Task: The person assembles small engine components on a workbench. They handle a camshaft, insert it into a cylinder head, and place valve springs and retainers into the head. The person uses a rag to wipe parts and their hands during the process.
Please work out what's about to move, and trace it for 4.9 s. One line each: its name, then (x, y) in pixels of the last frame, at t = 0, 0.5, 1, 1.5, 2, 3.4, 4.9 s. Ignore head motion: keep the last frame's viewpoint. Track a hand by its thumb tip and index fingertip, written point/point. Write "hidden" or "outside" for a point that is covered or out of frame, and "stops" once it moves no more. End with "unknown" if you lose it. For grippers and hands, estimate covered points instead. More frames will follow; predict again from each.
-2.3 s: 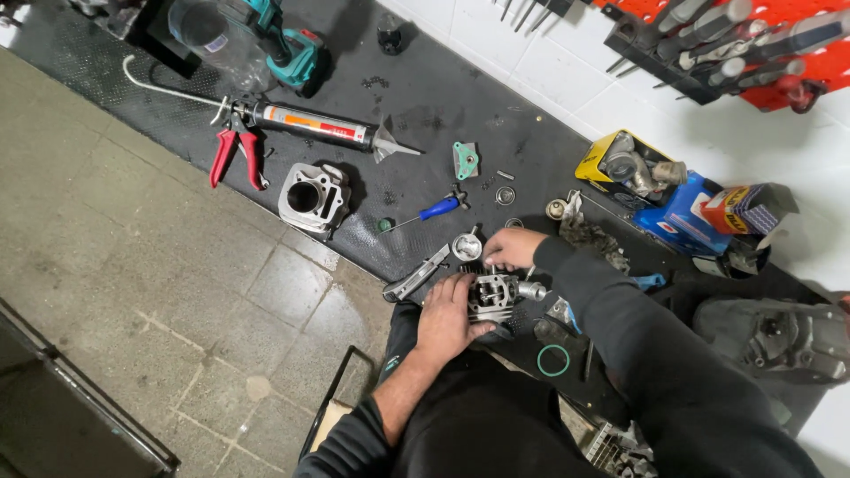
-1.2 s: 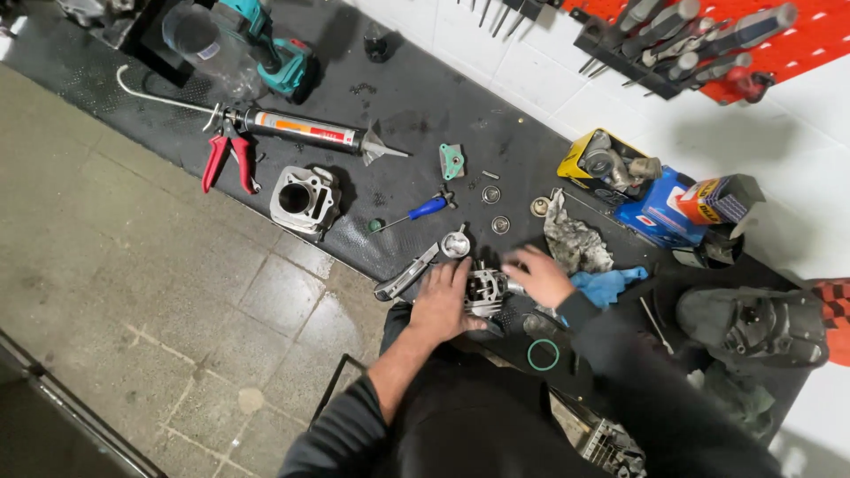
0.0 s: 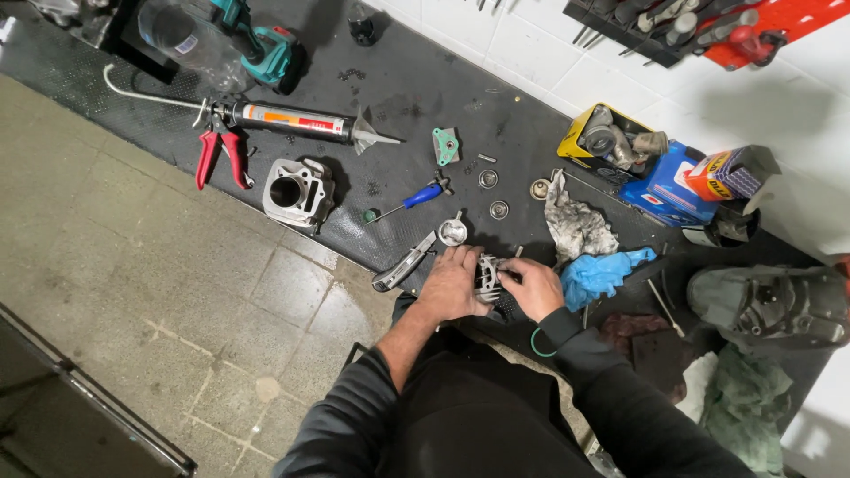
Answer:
silver finned cylinder head: (486, 279) (485, 279) (488, 284) (489, 280) (490, 280) (475, 279) (460, 296)
short steel pin: (486, 158) (486, 158) (486, 158) (486, 158) (486, 158) (486, 158) (476, 255)
small dark steel rocker arm: (510, 275) (509, 273) (511, 278) (512, 275) (512, 270) (535, 251) (453, 261)
left hand: (487, 307)/(478, 246) (490, 309)/(481, 254) (487, 312)/(482, 262) (489, 308)/(483, 261) (488, 308)/(483, 260) (469, 310)/(445, 251) (457, 274)/(455, 252)
right hand: (499, 276)/(502, 266) (499, 274)/(504, 265) (501, 278)/(506, 268) (503, 276)/(506, 267) (504, 272)/(509, 267) (521, 252)/(522, 244) (470, 268)/(467, 254)

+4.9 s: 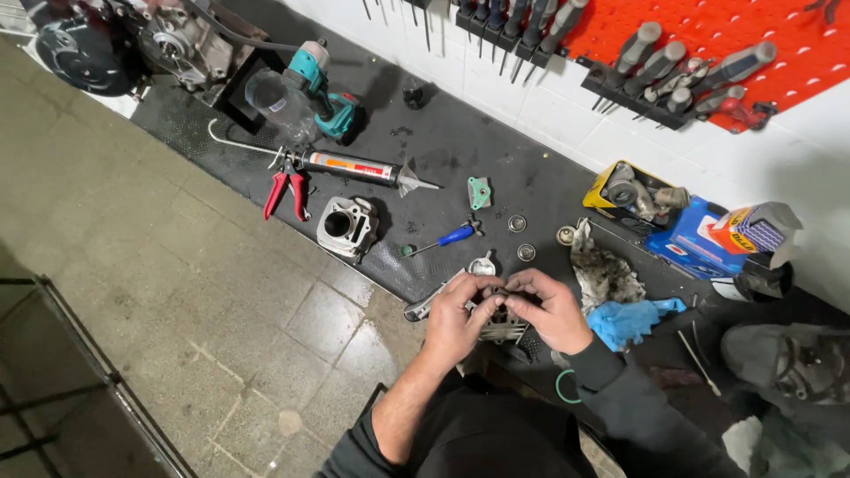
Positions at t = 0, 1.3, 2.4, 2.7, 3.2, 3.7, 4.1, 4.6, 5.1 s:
left hand: (500, 302)/(499, 282) (498, 349)/(472, 291) (499, 347)/(474, 289) (499, 348)/(473, 292) (498, 349)/(475, 291) (481, 332)/(462, 294) (497, 290)/(500, 281) (502, 301)/(501, 297) (503, 297)/(501, 292)
right hand: (510, 302)/(509, 289) (490, 280)/(486, 276) (497, 316)/(483, 284) (494, 311)/(494, 286) (499, 309)/(498, 282) (559, 335)/(562, 318) (528, 363)/(522, 361) (489, 373)/(499, 347) (498, 356)/(502, 336)

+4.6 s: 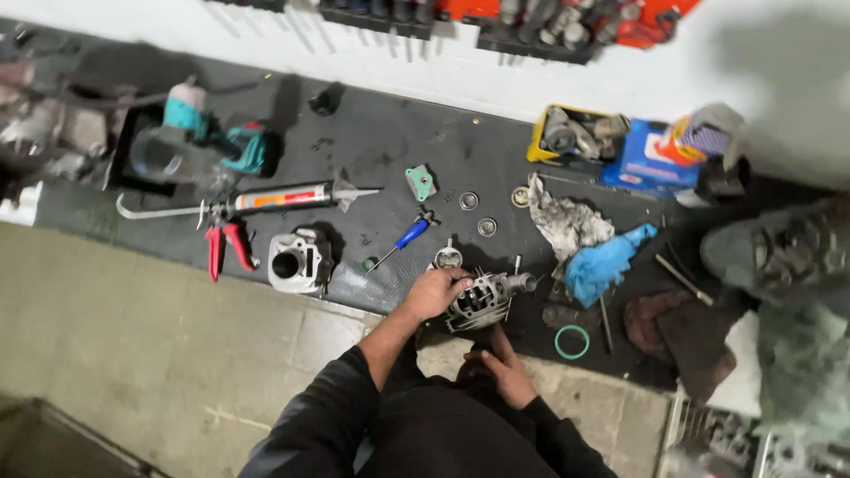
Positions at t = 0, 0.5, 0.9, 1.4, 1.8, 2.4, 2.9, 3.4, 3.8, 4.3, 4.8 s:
left hand: (470, 284)/(470, 278) (472, 278)/(469, 272) (475, 284)/(470, 276) (473, 296)/(496, 286) (471, 301)/(500, 280) (472, 303)/(496, 284) (471, 302)/(497, 282) (456, 283)/(455, 275) (478, 340)/(458, 281) (491, 328)/(463, 276) (489, 326)/(460, 279)
right hand: (482, 354)/(487, 323) (485, 336)/(486, 314) (480, 337)/(489, 319) (480, 337)/(486, 320) (481, 335)/(485, 317) (483, 334)/(490, 319) (486, 332)/(492, 317) (511, 350)/(510, 329) (556, 305)/(567, 295) (538, 262)/(543, 254) (474, 262)/(476, 259)

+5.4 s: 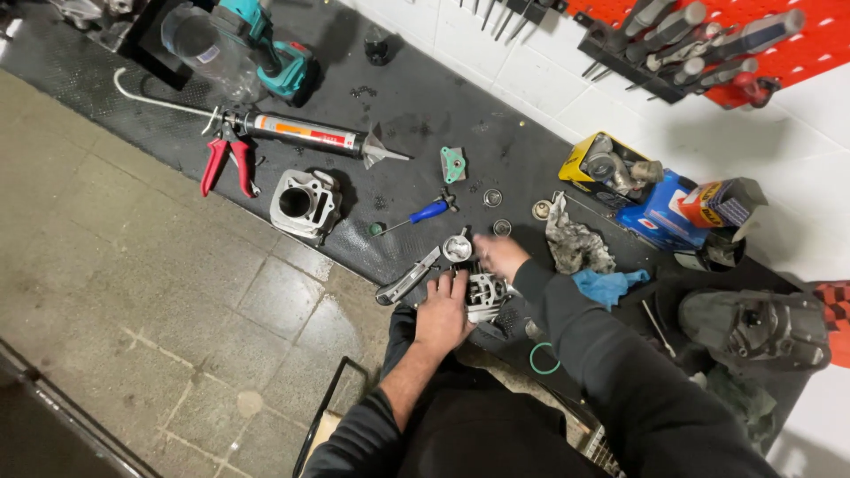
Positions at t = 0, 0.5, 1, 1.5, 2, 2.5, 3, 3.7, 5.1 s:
left hand: (472, 317)/(461, 267) (471, 320)/(464, 270) (476, 317)/(464, 270) (472, 319)/(463, 270) (472, 325)/(464, 273) (473, 320)/(464, 272) (473, 322)/(464, 271) (483, 336)/(462, 268) (455, 267)/(445, 265)
right hand: (472, 238)/(478, 253) (475, 255)/(479, 257) (471, 267)/(474, 261) (472, 260)/(479, 263) (472, 257)/(478, 265) (473, 257)/(480, 264) (471, 251)/(478, 258) (504, 238)/(499, 247) (496, 288)/(493, 279)

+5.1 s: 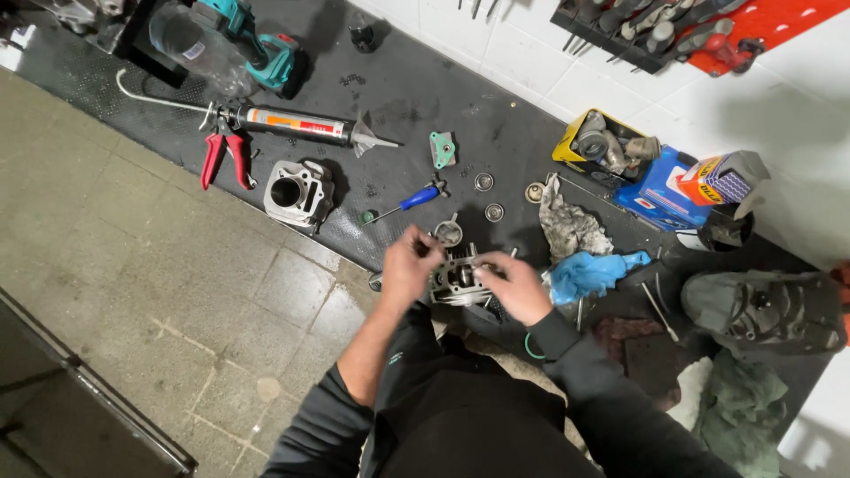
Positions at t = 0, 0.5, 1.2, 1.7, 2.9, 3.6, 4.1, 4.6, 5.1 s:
silver finned cylinder head: (461, 281) (461, 281) (448, 282) (445, 282) (450, 280) (463, 280) (449, 286) (441, 285) (441, 285)
small dark steel rocker arm: (421, 247) (423, 261) (425, 280) (416, 279) hidden hidden hidden hidden hidden
left hand: (440, 250)/(431, 248) (462, 290)/(465, 279) (436, 285)/(432, 262) (426, 282)/(421, 262) (457, 255)/(448, 252) (458, 265)/(457, 265) (444, 255)/(437, 235) (426, 284)/(428, 276) (426, 278)/(426, 280)
right hand: (483, 270)/(480, 261) (476, 276)/(472, 274) (473, 281)/(478, 271) (475, 280)/(476, 268) (470, 278)/(474, 270) (496, 278)/(499, 268) (476, 278)/(479, 269) (461, 278)/(464, 270) (460, 276)/(463, 266)

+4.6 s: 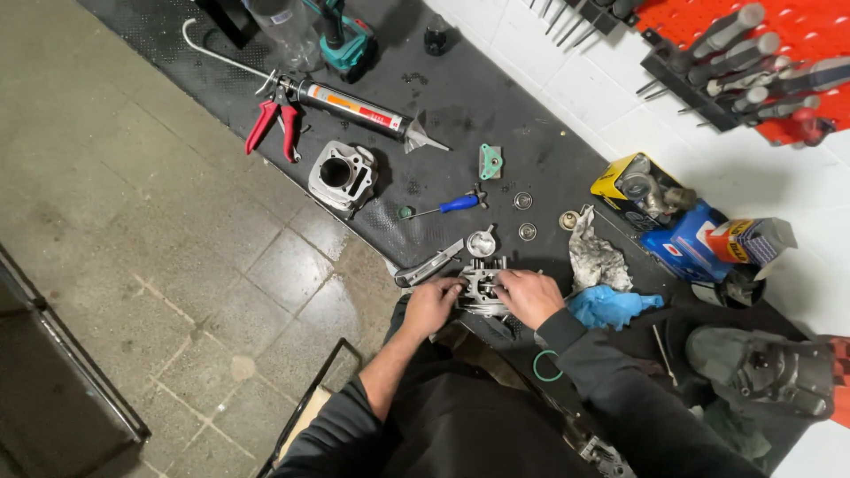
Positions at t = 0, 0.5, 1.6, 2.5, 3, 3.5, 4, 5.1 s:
left hand: (460, 288)/(461, 281) (459, 283)/(457, 285) (466, 294)/(462, 282) (482, 324)/(477, 255) (482, 325)/(478, 258) (481, 323)/(478, 255) (480, 327)/(477, 254) (489, 279)/(492, 269)
right hand: (497, 289)/(502, 281) (496, 287)/(500, 278) (492, 291)/(495, 282) (491, 290)/(497, 282) (492, 290)/(497, 283) (514, 266)/(514, 258) (520, 261)/(516, 257) (492, 316)/(486, 323)

